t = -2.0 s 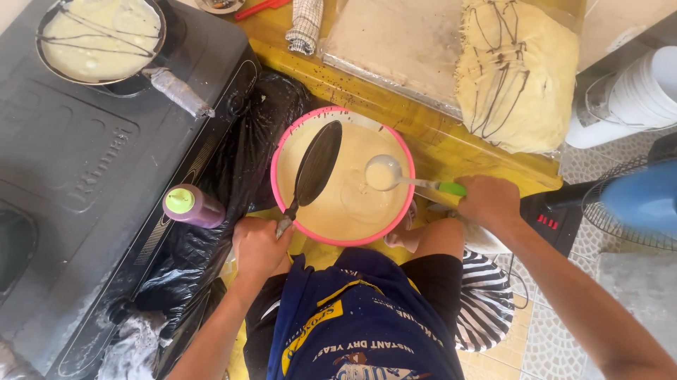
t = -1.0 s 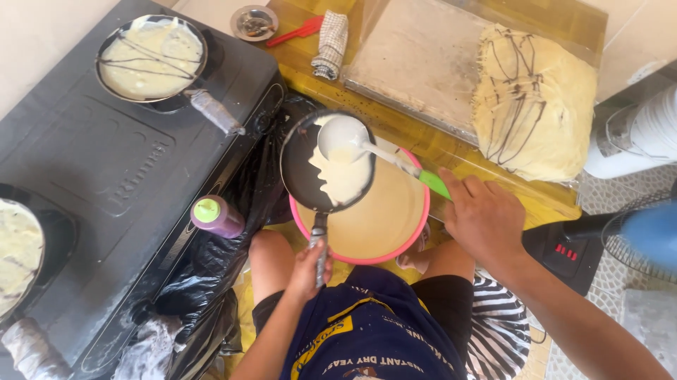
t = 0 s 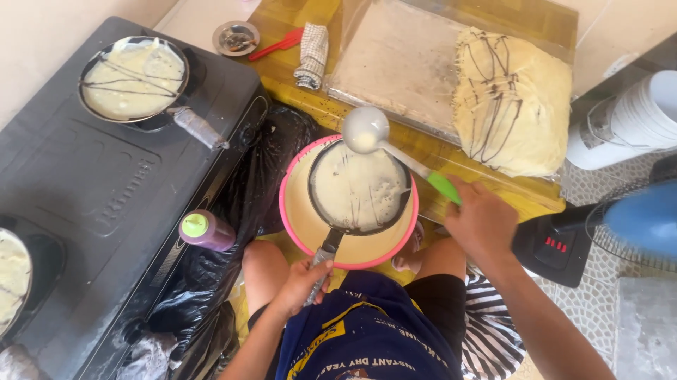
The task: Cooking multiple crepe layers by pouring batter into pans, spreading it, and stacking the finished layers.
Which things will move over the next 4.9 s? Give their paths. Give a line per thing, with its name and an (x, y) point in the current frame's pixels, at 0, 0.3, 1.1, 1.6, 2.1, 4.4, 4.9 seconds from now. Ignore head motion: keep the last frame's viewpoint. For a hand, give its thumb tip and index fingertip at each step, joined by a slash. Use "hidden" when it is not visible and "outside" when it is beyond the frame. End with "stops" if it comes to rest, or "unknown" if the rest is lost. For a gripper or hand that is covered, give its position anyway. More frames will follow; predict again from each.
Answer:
small black frying pan with wrapped handle: (360, 186) (335, 184) (341, 187) (322, 196) (306, 214) hidden hidden
small black frying pan with wrapped handle: (11, 280) (11, 280) (11, 280) (11, 280) (11, 280) (502, 5) (305, 92)
ladle with green handle: (404, 158) (409, 169) (393, 236) (394, 244) (404, 247) stops
left hand: (331, 261)/(329, 274) (319, 252)/(307, 259) (290, 245)/(288, 250) (309, 253)/(305, 257) (271, 260)/(277, 266) unknown
right hand: (454, 205)/(449, 177) (455, 213)/(454, 191) (423, 250)/(420, 253) (382, 253)/(388, 238) (16, 361)/(68, 351) (517, 101)/(533, 86) (384, 160)/(358, 187)

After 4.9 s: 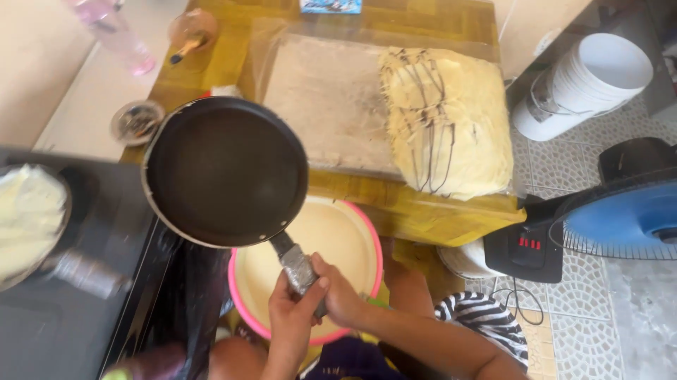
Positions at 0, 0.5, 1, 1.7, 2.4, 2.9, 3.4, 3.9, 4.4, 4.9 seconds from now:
small black frying pan with wrapped handle: (225, 172) outside (388, 11) (206, 146) (107, 375) (294, 298) (175, 306) outside (251, 293) (275, 254)
ladle with green handle: (376, 302) (376, 302) (376, 302) (376, 302) (376, 302) (376, 302) (376, 302) (376, 302) (362, 280) (370, 264)
purple squeeze bottle with green cap: (146, 365) (146, 365) (146, 365) (146, 365) (210, 326) (351, 341) (271, 287) (203, 328) (145, 364) (145, 364)
left hand: (325, 278)/(316, 269) (381, 76)/(366, 70) (404, 66)/(393, 64) (284, 246)/(277, 251) outside outside outside outside outside (258, 343)/(236, 354)
right hand: (316, 253)/(296, 288) (432, 49)/(438, 63) (426, 64)/(429, 65) (330, 212)/(357, 212) (181, 361)/(202, 300) (331, 374)/(326, 320) (247, 322)/(257, 259) outside/(165, 326) (378, 279)/(381, 284) (419, 274)/(414, 255)

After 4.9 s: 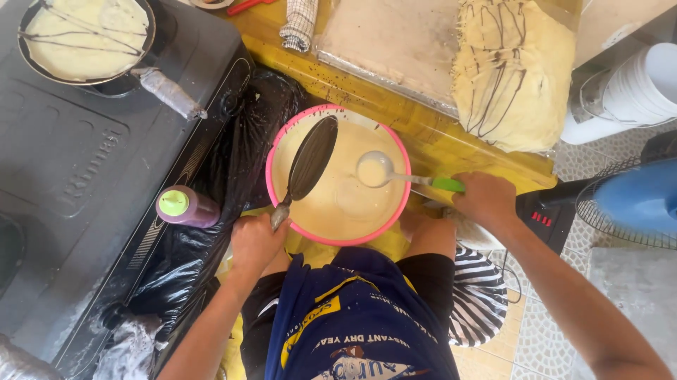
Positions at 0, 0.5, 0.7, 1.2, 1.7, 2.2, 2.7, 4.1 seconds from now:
small black frying pan with wrapped handle: (313, 158) (312, 146) (308, 146) (316, 119) (351, 172) (363, 157) (324, 161) (331, 176)
ladle with green handle: (410, 179) (380, 152) (383, 129) (374, 157) (375, 160) (405, 150) (423, 151) (391, 228)
left hand: (290, 223)/(267, 229) (297, 199)/(292, 219) (292, 206)/(292, 226) (325, 207)/(327, 219) (327, 214)/(316, 233) (335, 236)/(330, 246) (304, 235)/(282, 241) (326, 233)/(325, 248)
right hand: (457, 195)/(454, 181) (436, 186)/(437, 171) (445, 170)/(441, 152) (449, 199)/(441, 180) (422, 195)/(423, 175) (466, 194)/(464, 171) (463, 194)/(467, 175) (195, 93)/(211, 97)

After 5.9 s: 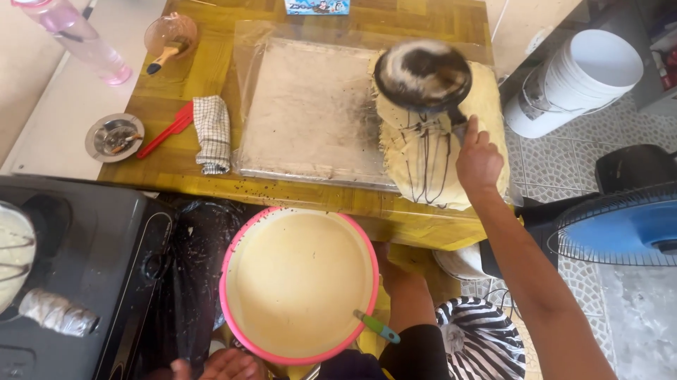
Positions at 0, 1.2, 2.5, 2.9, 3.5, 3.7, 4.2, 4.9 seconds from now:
small black frying pan with wrapped handle: (423, 76) outside hidden outside (249, 316) (260, 296) (272, 290) (249, 270)
ladle with green handle: (372, 324) (372, 324) (372, 324) (372, 324) (347, 288) (364, 283) (322, 322) (287, 337)
purple squeeze bottle with green cap: hidden (211, 363) outside outside outside stops
right hand: (470, 148)/(475, 117) outside/(189, 354) outside/(115, 377) outside (380, 289)/(382, 292) (418, 291)/(425, 288) (391, 339)/(387, 316) (379, 363)/(376, 344)

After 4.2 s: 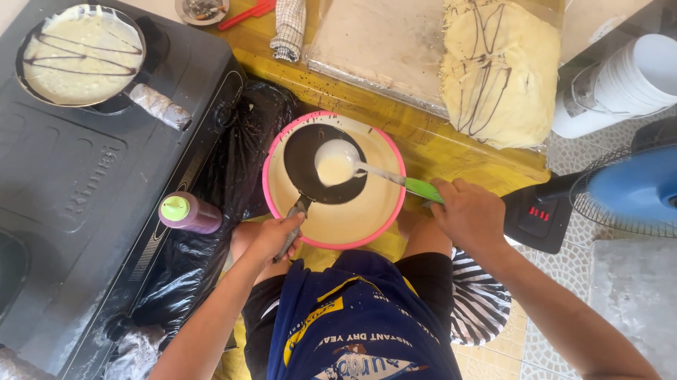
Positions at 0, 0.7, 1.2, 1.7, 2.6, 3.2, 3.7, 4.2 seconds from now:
small black frying pan with wrapped handle: (325, 164) (304, 144) (347, 162) (354, 149) (359, 122) (324, 140) (333, 153) (272, 195)
ladle with green handle: (381, 174) (372, 145) (379, 153) (417, 124) (419, 135) (393, 200) (383, 222) hidden
left hand: (303, 216)/(300, 235) (317, 228)/(323, 240) (319, 203)/(319, 227) (331, 235)/(331, 249) (335, 218)/(326, 230) (288, 217)/(265, 223) (294, 217)/(274, 225) (321, 232)/(323, 251)
right hand: (435, 203)/(437, 183) (438, 189)/(441, 172) (432, 195)/(439, 172) (473, 181)/(481, 154) (494, 180)/(490, 157) (425, 222)/(430, 210) (412, 233)/(410, 235) (333, 259)/(332, 260)

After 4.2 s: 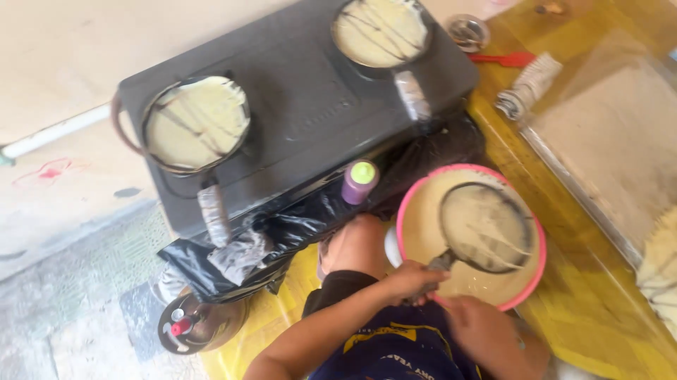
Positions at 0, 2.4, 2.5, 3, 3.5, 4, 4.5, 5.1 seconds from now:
small black frying pan with wrapped handle: (197, 125) outside outside (193, 135) stops
small black frying pan with wrapped handle: (487, 227) hidden hidden (193, 135) stops
purple squeeze bottle with green cap: (360, 183) (360, 183) (360, 183) (360, 183) (474, 247) (551, 345) (518, 236) (445, 212)
right hand: (445, 304)/(435, 303) outside (668, 257)/(665, 250) (379, 205)/(390, 189) (435, 245)/(460, 212) (515, 351)/(539, 329) (492, 240)/(528, 209) (425, 249)/(434, 234)

